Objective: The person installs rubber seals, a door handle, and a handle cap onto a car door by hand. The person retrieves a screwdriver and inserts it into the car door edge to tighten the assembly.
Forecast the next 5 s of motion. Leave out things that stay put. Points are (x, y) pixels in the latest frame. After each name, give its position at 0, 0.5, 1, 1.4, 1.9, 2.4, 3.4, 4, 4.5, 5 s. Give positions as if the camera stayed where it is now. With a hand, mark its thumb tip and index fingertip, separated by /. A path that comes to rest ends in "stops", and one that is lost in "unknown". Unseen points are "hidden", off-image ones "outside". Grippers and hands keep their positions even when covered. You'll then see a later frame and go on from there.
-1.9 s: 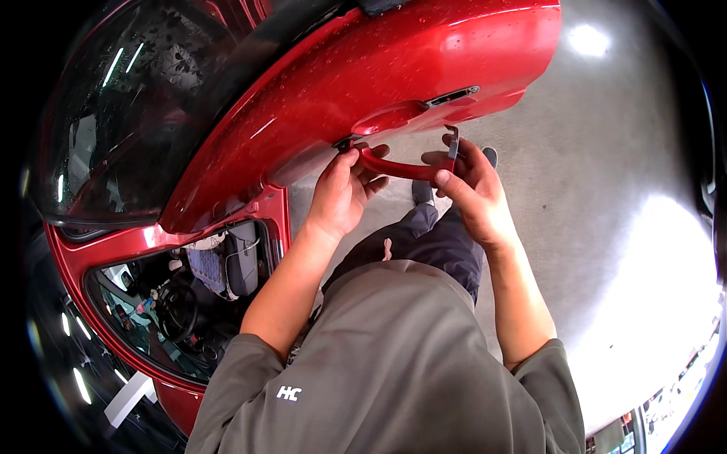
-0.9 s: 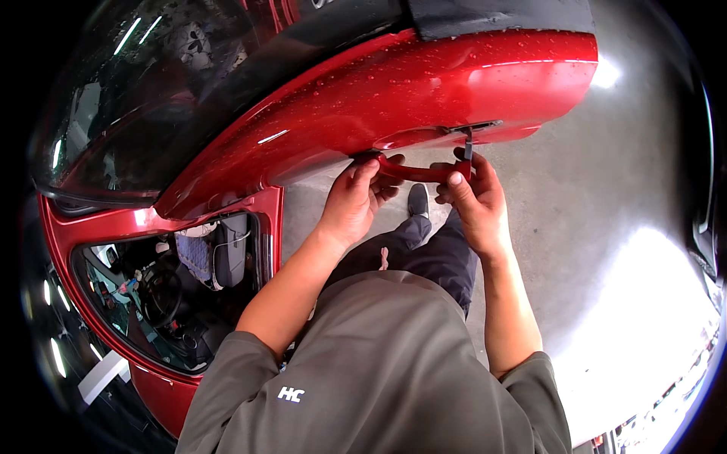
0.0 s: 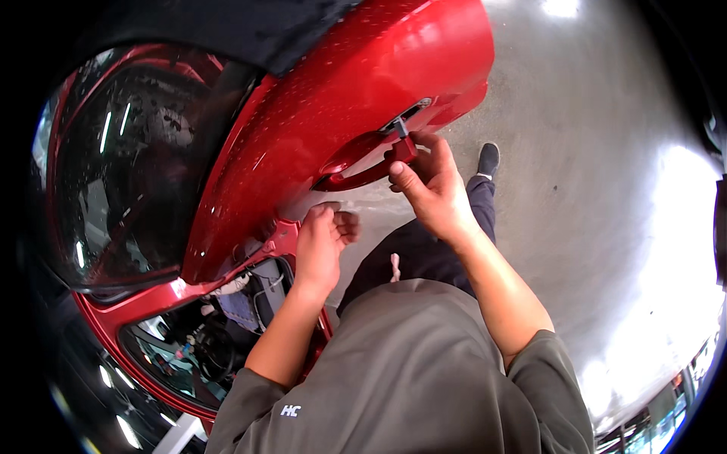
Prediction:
red car door handle: (366, 176) (363, 160) (358, 151) (351, 145) (349, 148) (351, 151) (355, 157) (354, 146) (364, 159) (366, 157)
left hand: (325, 207)/(341, 201) (365, 184)/(357, 145) (365, 160)/(368, 130) (359, 154)/(360, 127) (364, 163)/(354, 145) (364, 159)/(356, 142) (370, 169)/(361, 157) (368, 155)/(363, 144) (395, 167)/(378, 156) (405, 155)/(385, 146)
right hand: (393, 165)/(409, 140) (393, 161)/(398, 133) (393, 156)/(399, 135) (386, 150)/(393, 129) (488, 110)/(459, 115) (435, 100)/(412, 127) (411, 100)/(415, 109) (411, 99)/(415, 107) (425, 99)/(431, 110) (437, 97)/(441, 105)

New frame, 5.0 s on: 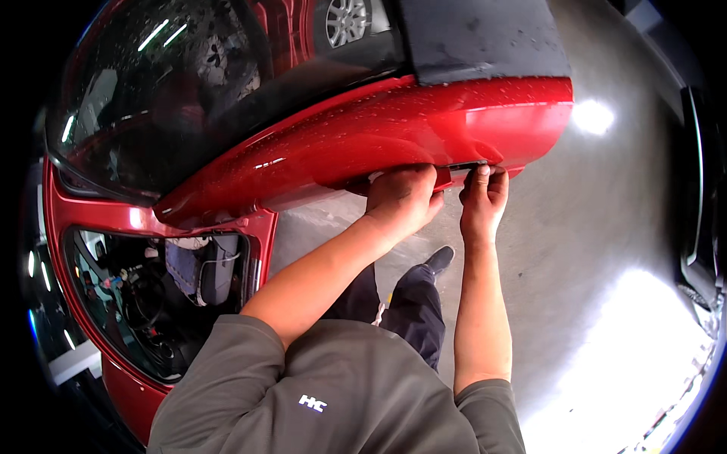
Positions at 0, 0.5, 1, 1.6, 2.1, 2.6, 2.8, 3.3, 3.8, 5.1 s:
left hand: (437, 197)/(424, 182) (438, 199)/(427, 186) (435, 197)/(426, 179) (371, 201)/(384, 208) (376, 185)/(384, 192) (406, 241)/(417, 246) (444, 299)/(442, 301) (530, 210)/(524, 215) (542, 150)/(544, 157) (520, 65)/(524, 65)
right hand: (485, 164)/(482, 171) (488, 164)/(485, 173) (483, 165)/(481, 170) (489, 180)/(480, 187) (517, 270)/(513, 274) (586, 256)/(583, 262) (606, 202)/(604, 208) (630, 170)/(630, 173) (539, 11)/(540, 14) (232, 90)/(231, 92)

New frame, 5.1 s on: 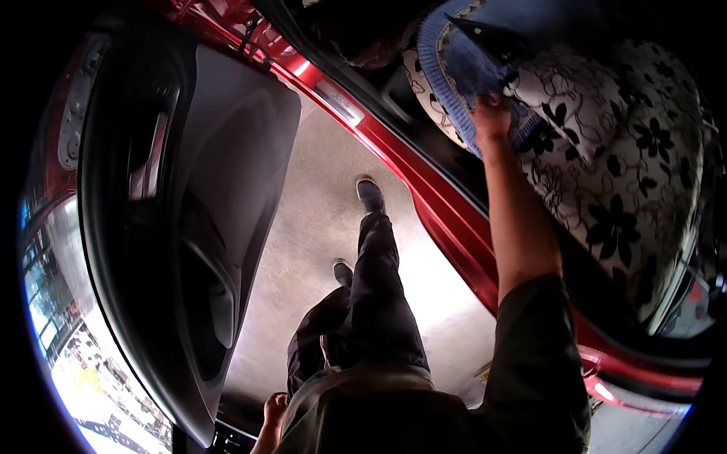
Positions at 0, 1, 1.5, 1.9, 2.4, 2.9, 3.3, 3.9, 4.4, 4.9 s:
left hand: (285, 394)/(289, 394) (295, 371)/(301, 369) (302, 377)/(305, 376) (299, 375)/(303, 372) (299, 390)/(303, 387) (351, 410)/(352, 405) (329, 412)/(331, 408) (263, 404)/(264, 399) (229, 368)/(232, 365) (240, 374)/(242, 370)
right hand: (481, 96)/(484, 90) (442, 84)/(440, 71) (451, 123)/(454, 104) (405, 170)/(411, 151) (419, 312)/(425, 311) (412, 320)/(415, 316) (358, 347)/(361, 341) (336, 355)/(343, 348) (360, 376)/(364, 375) (354, 393)/(355, 393)

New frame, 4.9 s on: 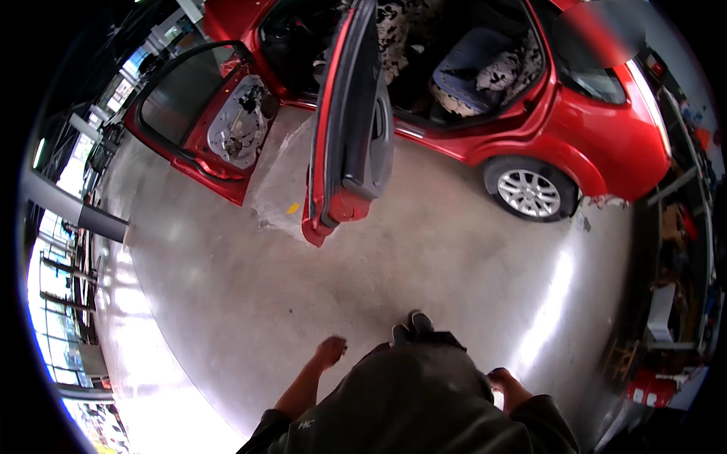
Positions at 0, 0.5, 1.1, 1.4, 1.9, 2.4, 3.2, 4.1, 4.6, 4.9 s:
small red handle cap: hidden hidden hidden hidden hidden hidden hidden (289, 67) (257, 118) (237, 167)
left hand: (342, 345)/(346, 343) (298, 379)/(302, 379) (226, 319)/(230, 320) (216, 259)/(221, 260) (235, 222)/(236, 222) (256, 133)/(259, 134) (251, 142)/(253, 147) (280, 75)/(290, 73) (253, 117)/(268, 119) (234, 163)/(248, 162)
right hand: (483, 375)/(484, 377) (408, 261)/(409, 261) (348, 317)/(357, 317) (318, 237)/(323, 238) (329, 220)/(327, 225) (318, 170)/(319, 174) (360, 67)/(366, 67) (283, 72)/(293, 64) (251, 122)/(260, 116) (229, 168)/(239, 167)

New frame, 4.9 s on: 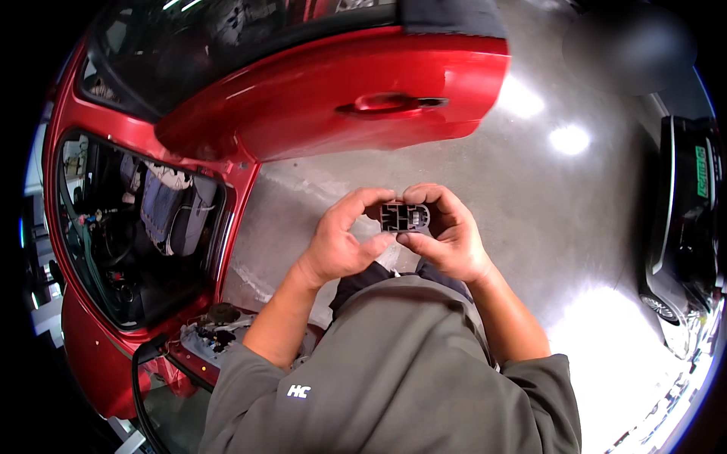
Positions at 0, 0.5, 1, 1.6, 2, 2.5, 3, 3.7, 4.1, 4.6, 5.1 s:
red car door handle: (384, 103) (384, 103) (384, 103) (384, 103) (384, 103) (391, 103) (399, 102) (391, 102) stops
small red handle cap: (404, 217) (539, 215) (540, 217) (502, 190) (454, 191) (402, 192) (397, 185) (421, 156) (421, 157) (426, 160) (429, 153)
left hand: (388, 238)/(390, 195) (545, 233)/(551, 197) (536, 235)/(523, 208) (456, 203)/(453, 181) (382, 133)/(403, 110) (388, 121)/(405, 99) (404, 118)/(409, 110) (396, 117)/(405, 109) stops
right hand: (405, 240)/(411, 200) (542, 235)/(530, 195) (547, 233)/(537, 209) (511, 195)/(497, 182) (458, 200)/(461, 183) (391, 198)/(413, 187) (404, 205)/(406, 181) (410, 170)/(436, 151) (403, 168)/(429, 158) (423, 167)/(437, 155) (433, 160)/(442, 147)

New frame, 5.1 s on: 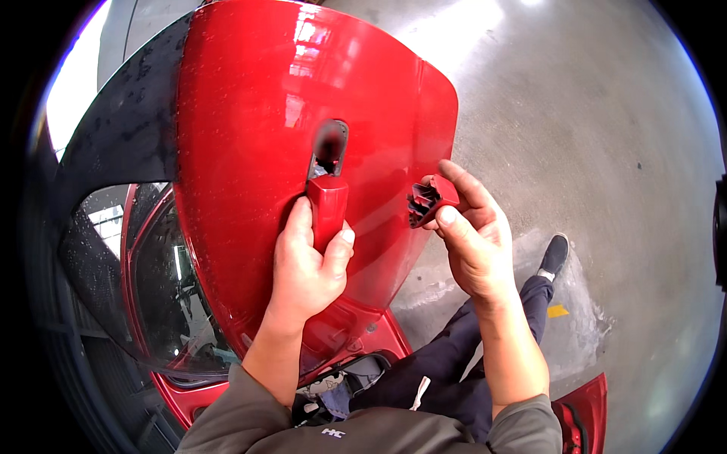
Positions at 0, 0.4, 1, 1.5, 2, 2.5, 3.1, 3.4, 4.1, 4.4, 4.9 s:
red car door handle: (327, 221) (323, 219) (322, 218) (321, 217) (324, 216) (326, 214) (262, 207) (263, 203) (270, 198) stops
small red handle cap: (432, 201) (447, 193) (462, 189) (451, 187) (421, 184) (396, 173) (361, 158) (357, 154) (343, 158) (342, 157) (355, 160)
left hand: (345, 230)/(337, 208) (343, 231)/(332, 212) (344, 232)/(330, 216) (343, 230)/(333, 214) (343, 230)/(333, 215) (342, 232)/(332, 216) (358, 237)/(332, 208) stops
right hand: (441, 208)/(441, 165) (481, 199)/(454, 153) (491, 196)/(449, 164) (483, 193)/(445, 161) (441, 220)/(444, 164) (410, 197)/(414, 141) (364, 179)/(372, 136) (352, 168)/(370, 132) (331, 176)/(362, 139) (329, 180)/(370, 132) (340, 174)/(375, 132)

